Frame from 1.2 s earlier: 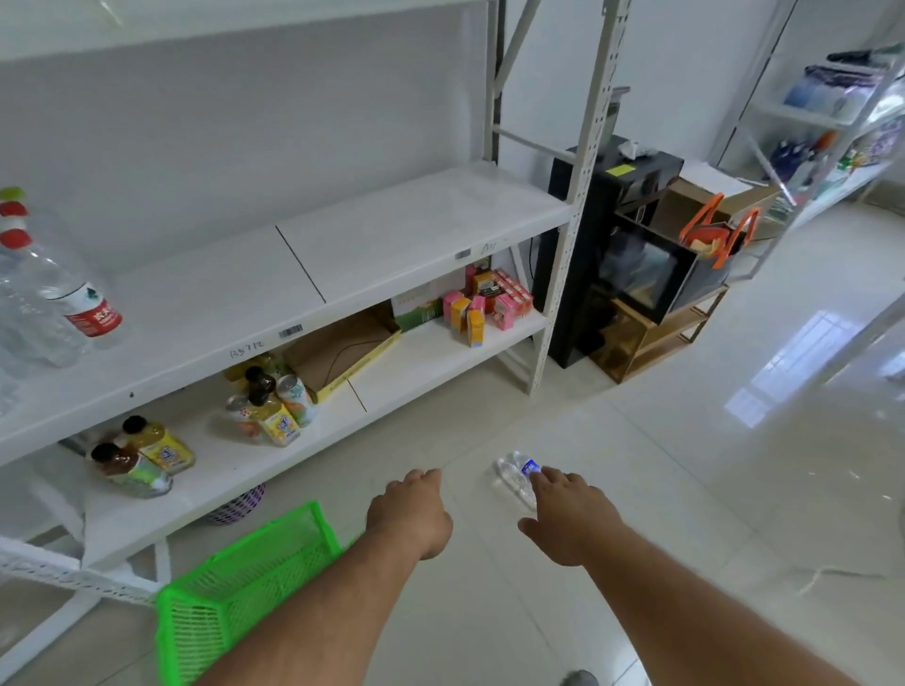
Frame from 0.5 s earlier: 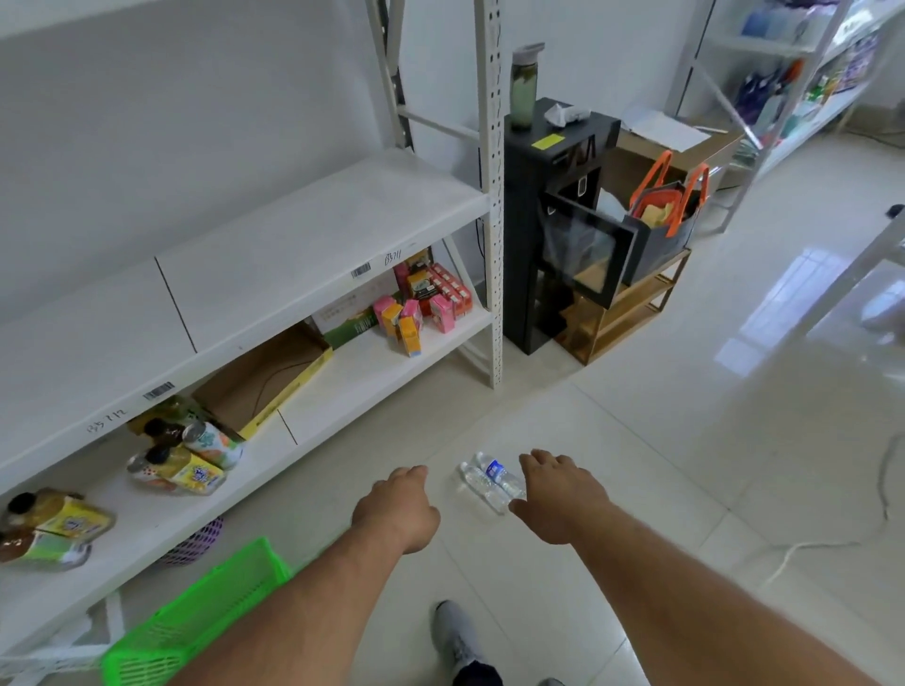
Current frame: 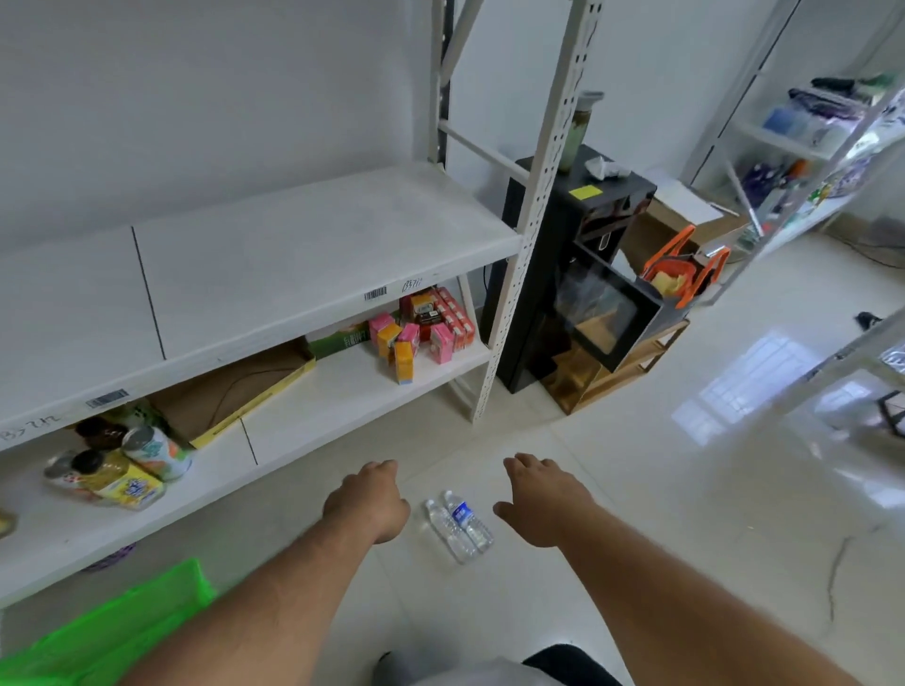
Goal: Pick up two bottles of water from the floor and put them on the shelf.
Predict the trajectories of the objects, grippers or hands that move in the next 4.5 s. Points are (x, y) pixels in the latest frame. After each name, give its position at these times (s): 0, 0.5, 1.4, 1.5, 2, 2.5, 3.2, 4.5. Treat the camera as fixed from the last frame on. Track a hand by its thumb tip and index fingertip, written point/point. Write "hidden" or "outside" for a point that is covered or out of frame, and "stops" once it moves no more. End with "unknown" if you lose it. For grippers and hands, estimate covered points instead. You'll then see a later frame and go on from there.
clear unlabeled water bottle: (448, 532) (448, 532) (448, 532) (448, 532) (449, 529) (433, 525) (320, 438) outside
water bottle with blue label: (468, 522) (468, 522) (468, 522) (468, 522) (467, 520) (455, 503) (364, 365) outside
left hand: (402, 495)/(392, 460) (432, 465)/(405, 447) (457, 515)/(433, 526) (458, 520)/(434, 530) (463, 530)/(452, 539) (450, 527)/(441, 534) (358, 457)/(335, 446) (15, 685)/outside
right hand: (494, 499)/(508, 463) (503, 441)/(502, 419) (466, 487)/(477, 482) (463, 494)/(475, 489) (455, 512)/(467, 512) (447, 493)/(455, 497) (351, 360)/(345, 352) outside

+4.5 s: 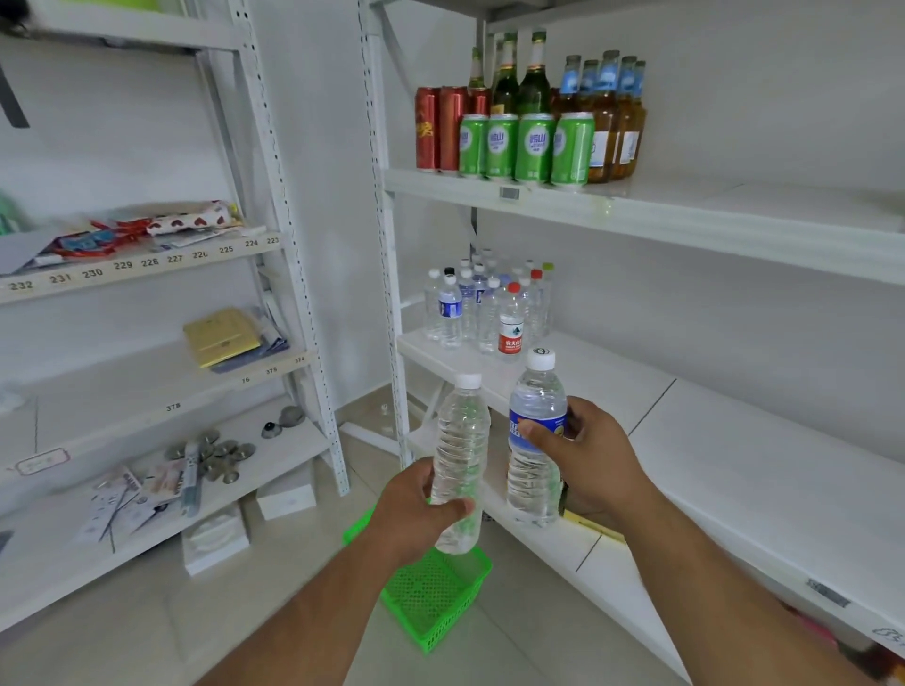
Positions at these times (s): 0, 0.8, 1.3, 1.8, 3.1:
clear unlabeled water bottle: (460, 465) (421, 369) (435, 330) (439, 320) (478, 327)
water bottle with blue label: (536, 440) (468, 351) (468, 319) (457, 313) (487, 319)
left hand: (470, 504)/(462, 472) (425, 393)/(420, 373) (434, 350)/(434, 335) (432, 334)/(435, 323) (471, 342)/(476, 328)
right hand: (524, 425)/(534, 408) (462, 341)/(472, 332) (465, 313)/(474, 303) (456, 306)/(467, 302) (483, 319)/(492, 310)

